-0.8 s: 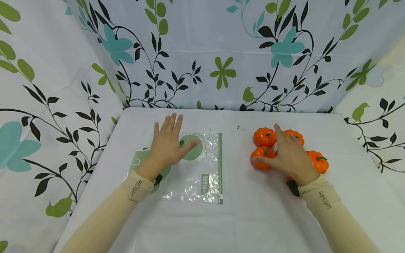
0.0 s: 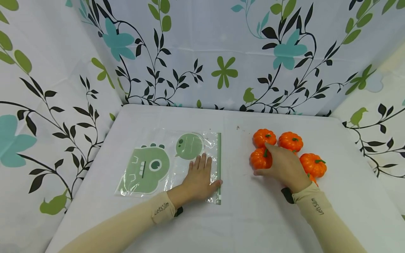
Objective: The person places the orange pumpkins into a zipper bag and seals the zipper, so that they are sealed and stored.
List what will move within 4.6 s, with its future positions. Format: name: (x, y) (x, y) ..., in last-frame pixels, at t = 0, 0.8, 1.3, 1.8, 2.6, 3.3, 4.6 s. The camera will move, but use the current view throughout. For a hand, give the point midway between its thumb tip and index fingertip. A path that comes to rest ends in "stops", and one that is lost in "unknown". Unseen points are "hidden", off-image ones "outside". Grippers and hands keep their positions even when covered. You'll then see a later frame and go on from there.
clear zipper bag with green dinosaur print: (171, 166) (170, 161) (166, 160) (166, 160) (172, 152) (183, 147) (180, 145)
small orange pumpkin: (260, 160) (261, 159) (255, 160) (251, 161) (245, 162) (244, 163) (225, 156)
left hand: (212, 168) (207, 171) (202, 167) (201, 174) (198, 156) (208, 165) (207, 157)
right hand: (256, 157) (259, 162) (253, 161) (248, 161) (242, 162) (240, 163) (222, 155)

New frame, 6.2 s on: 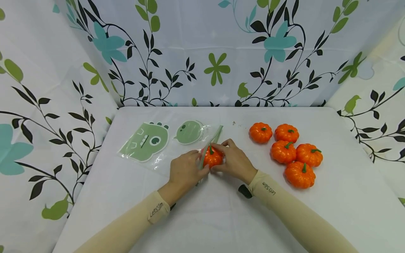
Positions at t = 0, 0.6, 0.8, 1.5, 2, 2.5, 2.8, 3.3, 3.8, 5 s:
small orange pumpkin: (213, 157) (209, 155) (209, 153) (208, 149) (200, 147) (183, 143) stops
small orange pumpkin: (260, 133) (260, 133) (260, 133) (260, 133) (260, 133) (260, 133) (260, 133) (260, 133) (258, 131) (237, 137)
right hand: (208, 156) (208, 157) (205, 156) (210, 153) (208, 153) (202, 157) (213, 151) (250, 120) (258, 128) (237, 138)

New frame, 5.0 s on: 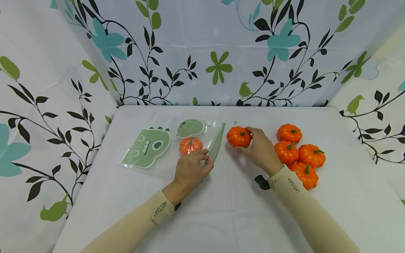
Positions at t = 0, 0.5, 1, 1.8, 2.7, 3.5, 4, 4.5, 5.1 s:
small orange pumpkin: (239, 137) (220, 149) (210, 150) (201, 151) (201, 151) (182, 154) stops
right hand: (239, 138) (219, 149) (208, 152) (215, 146) (212, 151) (202, 158) (228, 151) (293, 146) (310, 170)

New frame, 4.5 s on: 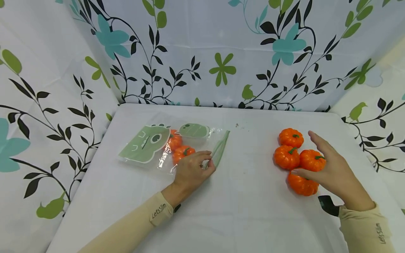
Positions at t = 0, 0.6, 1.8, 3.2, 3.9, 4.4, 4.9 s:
small orange pumpkin: (302, 183) (303, 182) (278, 185) (223, 162) (214, 155) (208, 149) (204, 147)
right hand: (296, 151) (312, 175) (278, 184) (220, 161) (213, 157) (210, 152) (216, 152)

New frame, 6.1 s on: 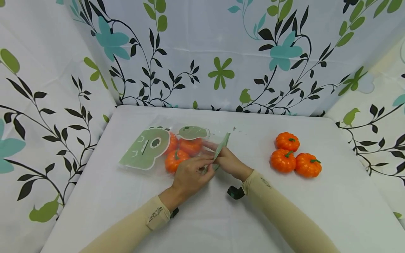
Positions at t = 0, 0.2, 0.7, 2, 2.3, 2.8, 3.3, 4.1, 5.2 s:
small orange pumpkin: (283, 161) (283, 161) (283, 161) (283, 161) (283, 161) (283, 161) (282, 162) (264, 161) (229, 163)
right hand: (201, 150) (197, 151) (216, 156) (284, 161) (283, 162) (282, 162) (280, 162) (263, 161) (228, 163)

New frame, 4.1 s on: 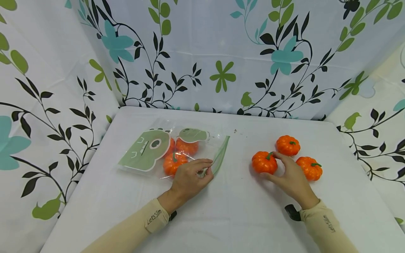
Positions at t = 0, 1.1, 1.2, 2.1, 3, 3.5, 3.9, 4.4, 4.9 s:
small orange pumpkin: (265, 163) (230, 164) (226, 164) (211, 160) (198, 157) (198, 156) (198, 156) (195, 154) (195, 154)
right hand: (264, 163) (229, 164) (225, 164) (208, 161) (200, 156) (217, 161) (212, 161) (208, 158) (228, 158)

